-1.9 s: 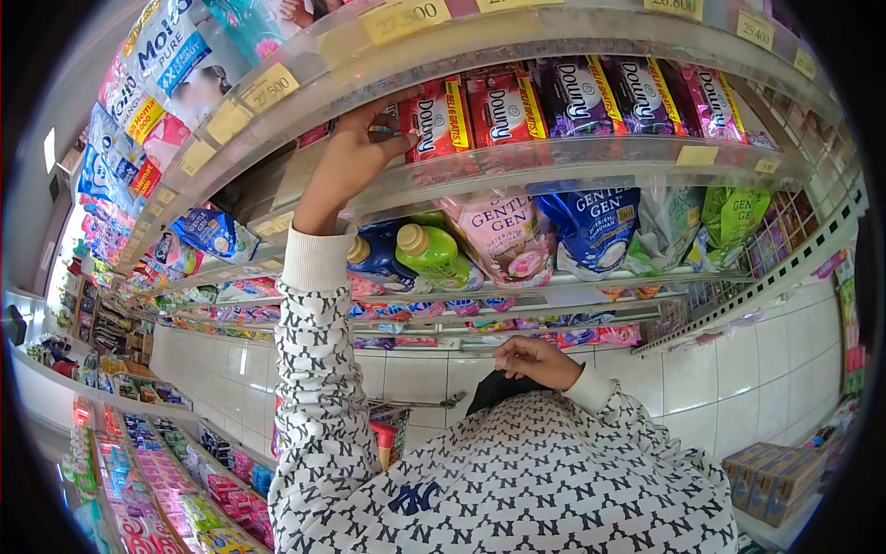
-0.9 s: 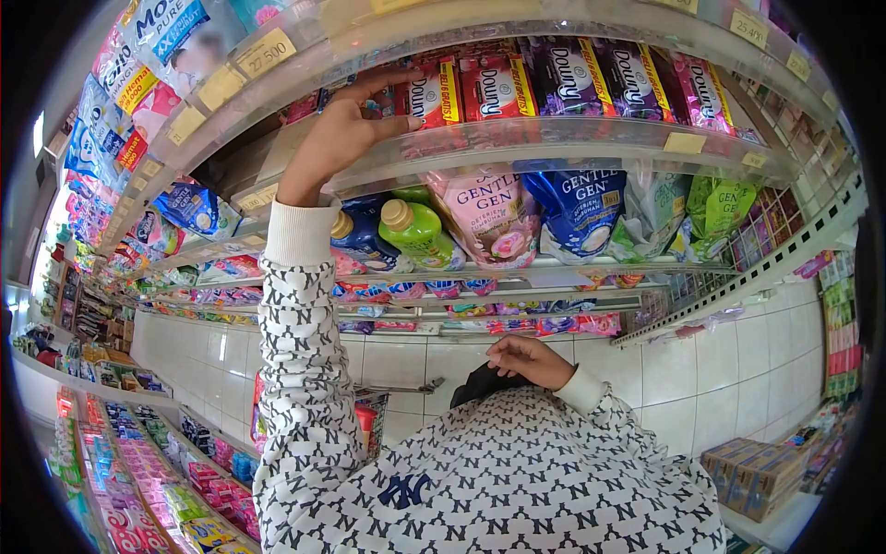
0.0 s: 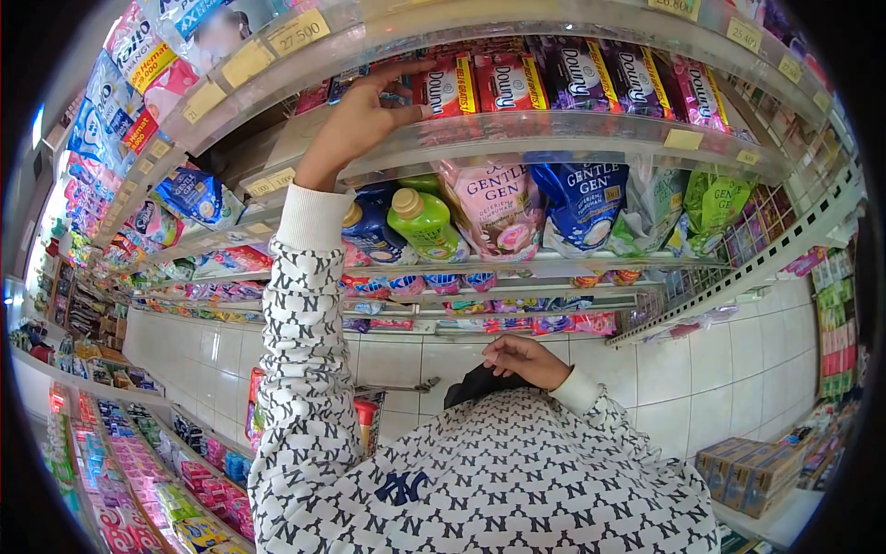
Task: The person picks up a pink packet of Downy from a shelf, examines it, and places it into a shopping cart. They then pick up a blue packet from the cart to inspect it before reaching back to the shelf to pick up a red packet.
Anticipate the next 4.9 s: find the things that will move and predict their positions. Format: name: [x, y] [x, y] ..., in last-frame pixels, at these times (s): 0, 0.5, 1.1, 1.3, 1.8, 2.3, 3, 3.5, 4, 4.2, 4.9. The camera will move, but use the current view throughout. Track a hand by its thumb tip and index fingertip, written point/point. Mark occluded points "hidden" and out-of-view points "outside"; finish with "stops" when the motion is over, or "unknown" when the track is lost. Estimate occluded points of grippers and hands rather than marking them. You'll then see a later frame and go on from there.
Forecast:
green and tan feather duster: hidden hidden [303, 435] [303, 435] [306, 439] [278, 330] [299, 350] [312, 349] [310, 349] [302, 353] [276, 372]
red Downy packet: hidden hidden hidden hidden [287, 422] [287, 422] [306, 407] [304, 399] [298, 395] [288, 411] [280, 430]
left hand: [422, 112]/[433, 68] [422, 111]/[432, 71] [318, 344]/[324, 333] [311, 417]/[313, 411] [299, 467]/[300, 461] [323, 426]/[312, 416] [307, 405]/[305, 401] [315, 402]/[308, 396] [285, 393]/[291, 393] [276, 416]/[280, 406] [257, 456]/[267, 425]
right hand: [495, 357]/[487, 356] [490, 362]/[482, 362] [440, 350]/[434, 349] [394, 371]/[390, 359] [350, 443]/[351, 429] [340, 374]/[344, 372] [356, 391]/[357, 391] [359, 401]/[358, 401] [346, 401]/[350, 405] [341, 399]/[344, 405] [330, 391]/[342, 391]

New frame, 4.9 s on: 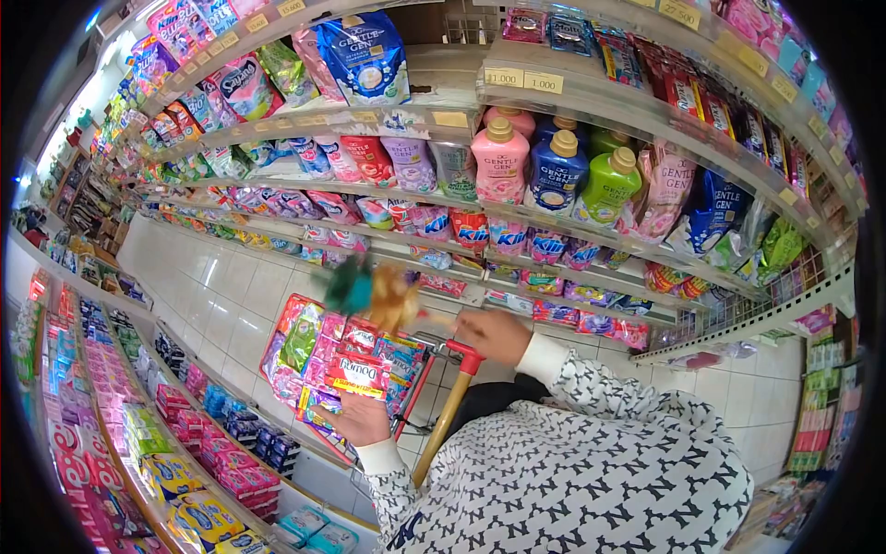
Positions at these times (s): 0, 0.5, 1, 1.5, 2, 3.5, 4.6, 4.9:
green and tan feather duster: [382, 296] [374, 341] [389, 326] [385, 325] [418, 317] [393, 406] [366, 373] [366, 373]
red Downy packet: [359, 373] [384, 381] [421, 387] [404, 393] [394, 398] [383, 389] [360, 393] [432, 349]
left hand: [310, 404]/[333, 364] [339, 398]/[367, 359] [417, 379]/[420, 364] [382, 382]/[407, 356] [377, 394]/[390, 369] [359, 408]/[378, 375] [355, 409]/[354, 385] [422, 350]/[423, 327]
right hand: [458, 331]/[465, 334] [448, 358]/[457, 360] [443, 368]/[446, 371] [443, 359]/[442, 365] [472, 342]/[476, 339] [446, 393]/[449, 384] [416, 382]/[420, 366] [436, 362]/[434, 349]

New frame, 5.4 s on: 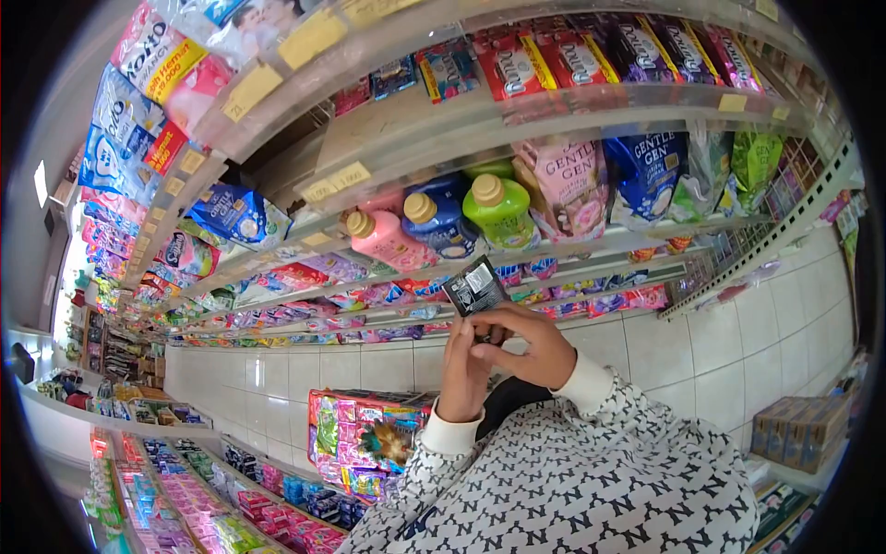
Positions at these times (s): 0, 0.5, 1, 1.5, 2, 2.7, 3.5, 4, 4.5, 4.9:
red Downy packet: [478, 291] [536, 214] [525, 189] [583, 165] [567, 50] [595, 53] [576, 64] stops
left hand: [468, 328]/[477, 302] [552, 243]/[488, 190] [513, 200]/[504, 170] [601, 200]/[589, 145] [567, 53]/[539, 13] [590, 67]/[593, 44] [579, 43]/[573, 26] [585, 39]/[568, 29] [584, 40]/[580, 27] [557, 44]/[558, 29]
right hand: [480, 351]/[475, 323] [577, 242]/[574, 209] [588, 228]/[596, 181] [628, 195]/[627, 160] [599, 248]/[590, 223] [594, 255]/[584, 236] [599, 253]/[584, 244] [599, 252]/[585, 244] [607, 255]/[591, 244] [612, 252]/[598, 257]

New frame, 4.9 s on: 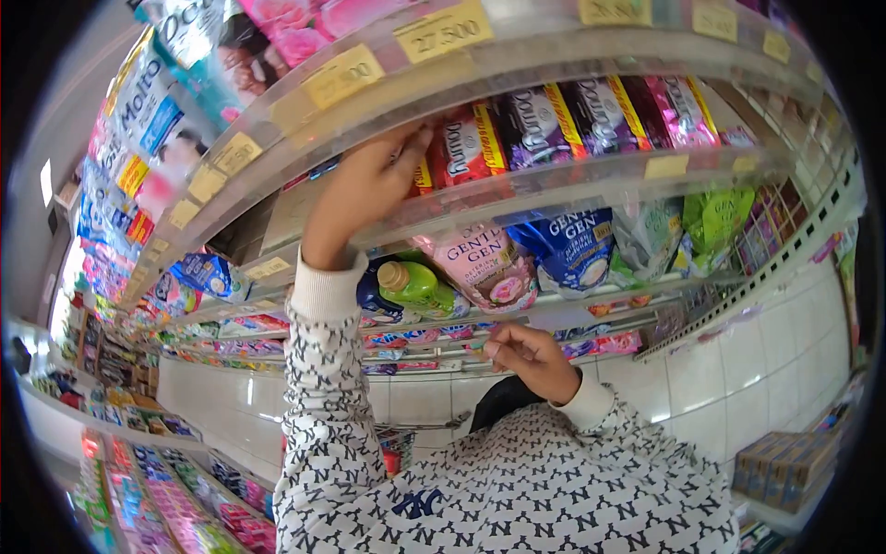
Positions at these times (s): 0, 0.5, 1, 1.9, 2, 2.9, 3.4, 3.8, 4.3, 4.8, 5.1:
green and tan feather duster: [338, 471] [338, 471] [338, 471] [348, 458] [345, 461] [370, 387] [343, 458] [328, 445] [308, 481] [329, 450] [339, 433]
red Downy packet: hidden hidden hidden hidden hidden [312, 462] [327, 497] [317, 494] [341, 489] [327, 492] [345, 482]
left hand: [424, 143]/[436, 118] [350, 238]/[348, 198] [315, 315]/[307, 262] [347, 493]/[348, 490] [351, 489]/[350, 487] [300, 462]/[305, 460] [310, 523]/[307, 485] [300, 517]/[302, 483] [321, 487]/[328, 466] [311, 507]/[315, 480] [332, 496]/[336, 475]
right hand: [492, 348]/[484, 349] [435, 385]/[445, 402] [416, 393]/[422, 410] [374, 479]/[380, 471] [367, 471]/[374, 465] [400, 425]/[405, 424] [367, 456]/[372, 451] [356, 453]/[362, 449] [339, 488]/[343, 487] [363, 457]/[369, 453] [376, 440]/[385, 437]

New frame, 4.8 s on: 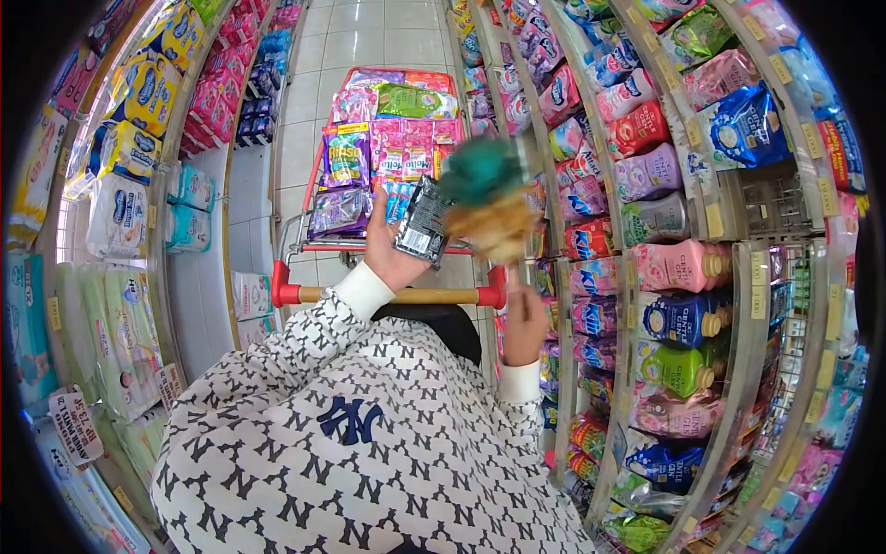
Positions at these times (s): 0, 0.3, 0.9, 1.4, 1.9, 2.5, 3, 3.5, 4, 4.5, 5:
green and tan feather duster: [494, 215] [511, 222] [513, 221] [510, 226] [477, 224] stops
red Downy packet: [425, 220] [446, 244] [435, 224] [440, 224] [433, 220] [606, 341] [649, 386] [717, 453] [775, 410] [769, 423] [769, 422]
left hand: [380, 187]/[438, 192] [411, 220]/[449, 223] [427, 244]/[443, 224] [426, 258]/[438, 216] [420, 224]/[421, 200] [596, 357]/[606, 348] [624, 400]/[637, 378] [706, 470]/[739, 442] [771, 417]/[786, 404] [764, 429]/[778, 410] [763, 424]/[775, 416]
right hand: [509, 288]/[508, 289] [519, 289]/[517, 293] [520, 290]/[508, 298] [522, 285]/[520, 290] [484, 320]/[487, 302] [595, 350]/[584, 329] [631, 422]/[662, 409] [695, 473]/[714, 461] [647, 480]/[667, 454] [618, 481]/[635, 452] [611, 489]/[614, 457]

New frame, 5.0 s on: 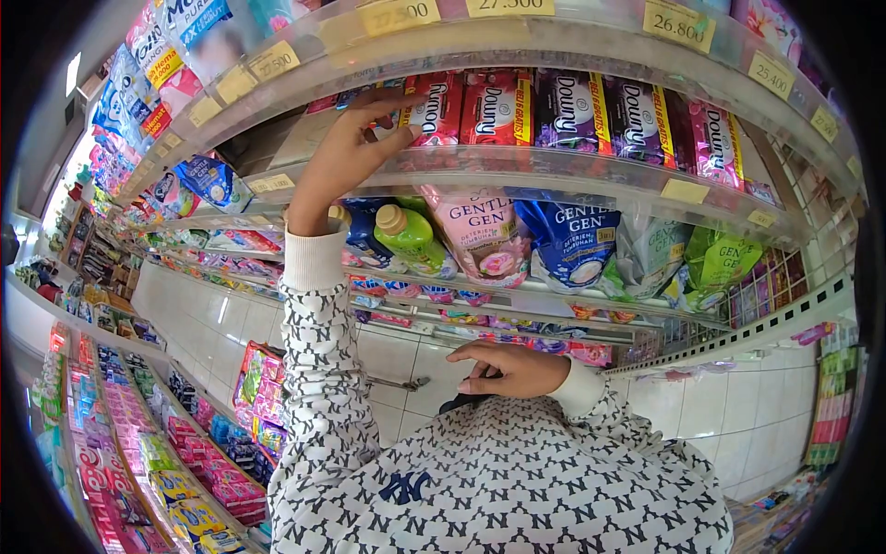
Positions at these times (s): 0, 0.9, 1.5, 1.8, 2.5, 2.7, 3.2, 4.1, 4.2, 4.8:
green and tan feather duster: [293, 391] [293, 391] [293, 391] [293, 391] [337, 324] [383, 337] [352, 340] [272, 395] [271, 360] [242, 410]
red Downy packet: [431, 109] [426, 108] [419, 123] hidden hidden hidden hidden hidden hidden hidden
red Downy packet: [292, 371] [292, 371] [292, 371] [292, 371] [292, 371] [296, 368] [275, 397] [257, 426] [256, 420] [280, 424]
left hand: [416, 134]/[422, 101] [410, 135]/[407, 109] [372, 328]/[375, 310] [322, 411]/[327, 406] [294, 368]/[286, 366] [298, 363]/[289, 362] [272, 400]/[275, 398] [245, 446]/[262, 410] [245, 442]/[259, 409] [278, 422]/[288, 401]
right hand: [466, 391]/[454, 365] [452, 187]/[484, 128] [434, 344]/[423, 325] [357, 376]/[341, 357] [380, 352]/[381, 343] [419, 373]/[422, 366] [387, 374]/[388, 365] [311, 399]/[310, 392] [312, 381]/[315, 377] [284, 430]/[287, 427]

